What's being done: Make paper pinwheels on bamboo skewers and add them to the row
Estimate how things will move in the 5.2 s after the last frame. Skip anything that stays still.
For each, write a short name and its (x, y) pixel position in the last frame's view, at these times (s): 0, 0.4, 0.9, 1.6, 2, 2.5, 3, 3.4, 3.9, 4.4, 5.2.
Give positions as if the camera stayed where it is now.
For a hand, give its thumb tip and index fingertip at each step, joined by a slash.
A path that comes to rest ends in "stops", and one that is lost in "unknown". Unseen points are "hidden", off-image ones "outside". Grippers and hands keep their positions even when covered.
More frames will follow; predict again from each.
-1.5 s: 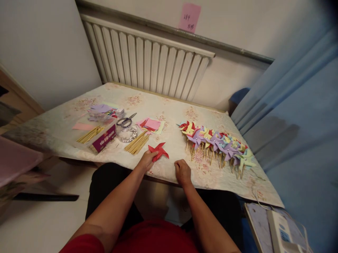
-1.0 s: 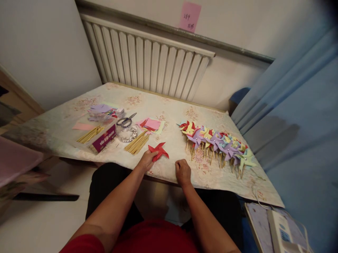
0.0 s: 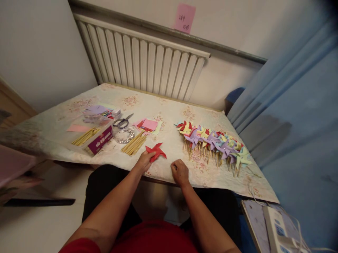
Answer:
red paper pinwheel: (156, 152) (156, 152) (156, 151) (156, 151) (157, 151) (158, 147) (158, 143) stops
left hand: (158, 152)/(156, 150) (157, 152)/(156, 150) (158, 152)/(156, 151) (157, 151)/(156, 151) (158, 151)/(156, 150) (159, 147)/(158, 146) (158, 144)/(157, 144) (158, 141)/(158, 141) stops
right hand: (174, 165)/(172, 167) (174, 165)/(172, 166) (172, 164)/(172, 165) (174, 164)/(171, 163) (175, 164)/(172, 164) (175, 162)/(173, 164) (176, 163)/(174, 164) (177, 162)/(175, 165) (177, 163)/(176, 164) (174, 153)/(174, 155) (161, 142)/(160, 144)

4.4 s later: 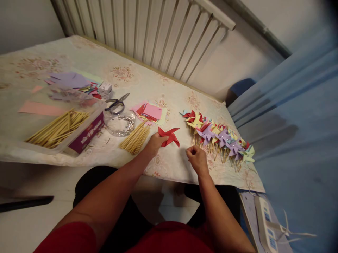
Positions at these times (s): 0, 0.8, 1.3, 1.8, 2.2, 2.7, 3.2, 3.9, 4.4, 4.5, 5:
right hand: (188, 151)/(188, 153) (173, 138)/(172, 139) (172, 139)/(171, 140) (172, 139)/(171, 142) (173, 140)/(171, 142) (172, 142)/(171, 145) (172, 142)/(171, 145) (171, 140)/(171, 143) (169, 141)/(172, 139) (170, 141)/(173, 142) (170, 141)/(173, 143)

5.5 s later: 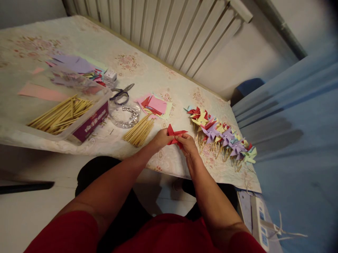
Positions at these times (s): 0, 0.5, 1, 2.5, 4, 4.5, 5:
red paper pinwheel: (175, 136) (175, 137) (175, 137) (184, 149) (188, 154) (188, 154) hidden
left hand: (175, 138)/(177, 135) (176, 139)/(177, 137) (176, 140)/(178, 139) (164, 143)/(166, 145) (157, 149)/(156, 144) (158, 148)/(156, 144) (157, 146)/(155, 143)
right hand: (175, 137)/(177, 138) (175, 137)/(179, 140) (175, 139)/(178, 141) (185, 149)/(187, 151) (189, 155)/(190, 157) (189, 154)/(189, 156) unknown

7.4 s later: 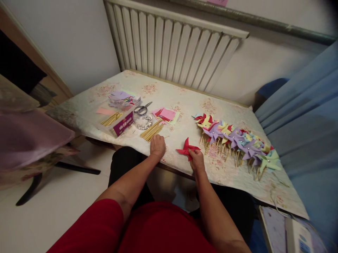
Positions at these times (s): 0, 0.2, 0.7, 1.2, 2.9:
bamboo skewer: (165, 138) (166, 138) (166, 141) (167, 141) (169, 150)
left hand: (162, 140)/(163, 141) (164, 141)/(163, 141) (166, 142)/(164, 142) (166, 142)/(164, 142) (175, 143)/(172, 143)

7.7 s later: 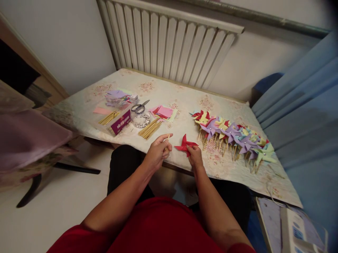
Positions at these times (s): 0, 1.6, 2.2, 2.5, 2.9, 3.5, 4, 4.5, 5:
bamboo skewer: (166, 146) (164, 153) (163, 153) (163, 153) (163, 154) (164, 142) (168, 135) (164, 132) (169, 131)
left hand: (171, 140)/(172, 135) (171, 140)/(171, 140) (170, 139)/(170, 142) (170, 139)/(171, 141) (170, 139)/(171, 142) (170, 131)/(171, 132) (174, 122)/(176, 126) (170, 122)/(171, 124) (169, 122)/(170, 124)

